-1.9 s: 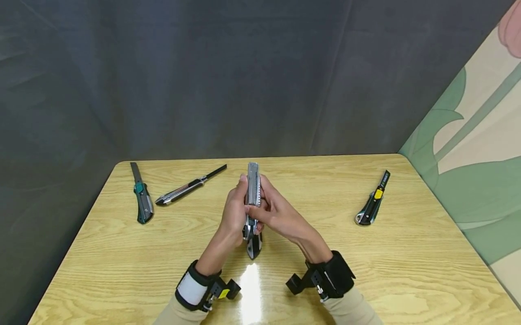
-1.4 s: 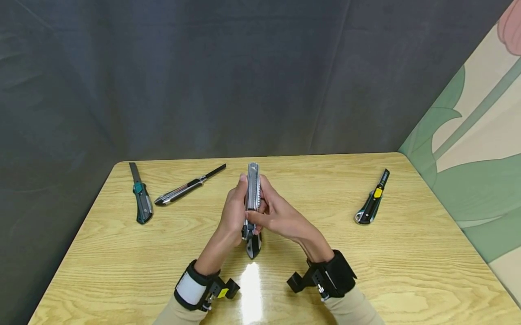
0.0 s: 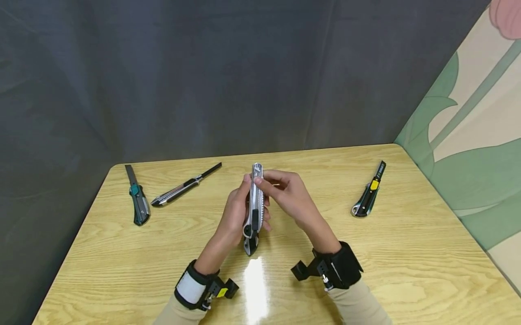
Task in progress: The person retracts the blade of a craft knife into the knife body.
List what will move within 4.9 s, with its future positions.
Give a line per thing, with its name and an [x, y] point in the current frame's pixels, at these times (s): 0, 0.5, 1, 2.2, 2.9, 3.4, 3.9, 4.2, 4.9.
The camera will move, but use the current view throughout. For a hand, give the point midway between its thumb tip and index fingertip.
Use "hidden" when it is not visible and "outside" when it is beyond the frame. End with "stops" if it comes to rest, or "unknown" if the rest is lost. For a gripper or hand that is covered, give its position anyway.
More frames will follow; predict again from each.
silver craft knife with round end: [256, 200] [266, 203] [269, 210] [270, 217] stops
left hand: [265, 186] [259, 184] [246, 177] [245, 177] [247, 178] stops
right hand: [261, 179] [269, 179] [273, 188] [275, 196] [277, 196] [331, 174] [378, 181] [379, 188] [374, 192]

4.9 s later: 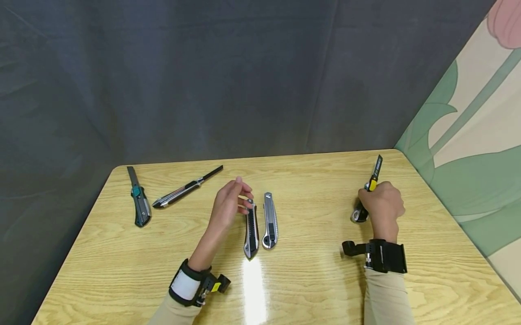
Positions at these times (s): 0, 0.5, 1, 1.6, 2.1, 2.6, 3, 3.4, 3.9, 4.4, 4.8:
black craft knife with yellow slider: [367, 197] [349, 187] [316, 186] [280, 196] [265, 199] [260, 202] [261, 202] [258, 201] stops
left hand: [251, 184] [252, 185] [258, 187] [264, 182] [269, 184] [268, 184] [270, 187] [269, 188] stops
right hand: [375, 196] [360, 175] [324, 168] [284, 178] [270, 185] [271, 184] [266, 180] stops

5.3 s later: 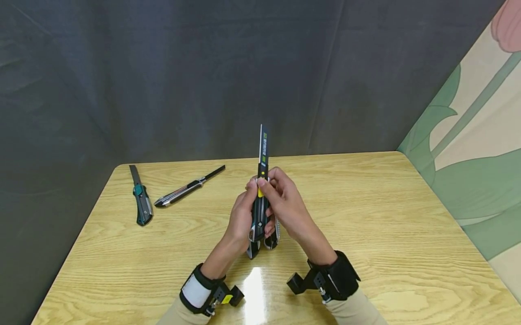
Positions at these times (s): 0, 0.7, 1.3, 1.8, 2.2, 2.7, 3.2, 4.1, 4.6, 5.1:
right hand: [265, 183] [264, 183] [262, 185] [258, 187] [257, 189] [257, 191] [257, 195] [257, 194] [255, 197] [255, 199]

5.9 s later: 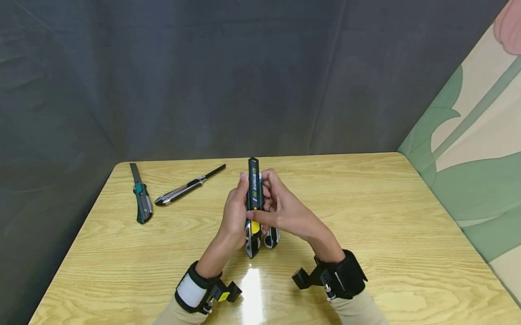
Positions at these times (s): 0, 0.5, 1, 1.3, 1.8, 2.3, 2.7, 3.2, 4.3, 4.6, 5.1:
black craft knife with yellow slider: [254, 199] [253, 199] [252, 198] [257, 200] [265, 201] [294, 193] [292, 205] [293, 212] [294, 220] stops
silver and black craft knife with dark blade: [181, 190] [181, 190] [181, 190] [181, 190] [181, 190] [181, 190] [181, 190] [181, 190] [185, 188] [185, 189] [192, 191]
left hand: [262, 185] [262, 185] [260, 184] [265, 188] [273, 188] [260, 182] [227, 171] [204, 168] [194, 183] [192, 190] [199, 193]
right hand: [256, 197] [256, 192] [254, 196] [260, 186] [271, 183] [296, 174] [295, 186] [296, 196] [298, 203] [300, 200] [300, 189]

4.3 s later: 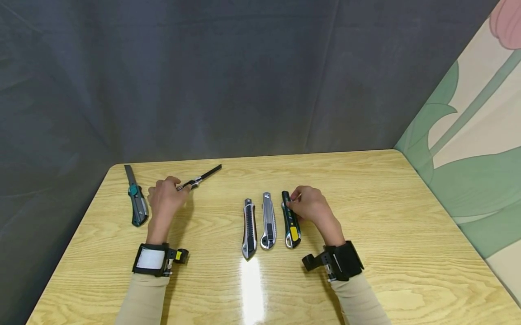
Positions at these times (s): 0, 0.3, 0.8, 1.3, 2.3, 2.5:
silver and black craft knife with dark blade: [179, 190] [180, 190] [186, 192] [215, 187] [258, 201] [261, 205]
left hand: [190, 184] [188, 191] [194, 194] [223, 187] [268, 193] [271, 192]
right hand: [295, 203] [296, 199] [296, 189] [273, 190] [270, 177] [272, 175]

